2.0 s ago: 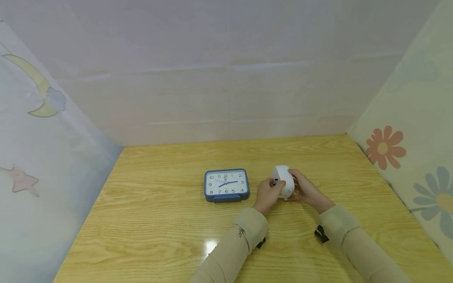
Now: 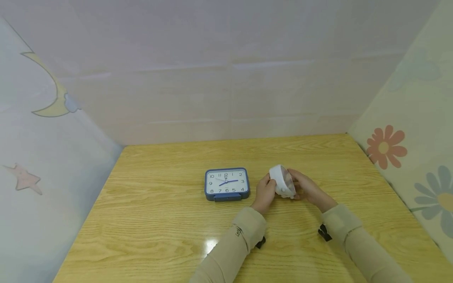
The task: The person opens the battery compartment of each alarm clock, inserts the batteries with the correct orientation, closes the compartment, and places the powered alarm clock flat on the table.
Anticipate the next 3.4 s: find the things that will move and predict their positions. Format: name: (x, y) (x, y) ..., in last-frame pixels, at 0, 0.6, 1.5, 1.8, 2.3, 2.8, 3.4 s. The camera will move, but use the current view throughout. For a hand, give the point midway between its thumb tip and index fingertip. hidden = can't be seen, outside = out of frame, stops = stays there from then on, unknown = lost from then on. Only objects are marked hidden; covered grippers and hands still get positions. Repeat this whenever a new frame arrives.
left hand: (282, 178) (278, 178) (273, 183) stops
right hand: (293, 172) (296, 176) stops

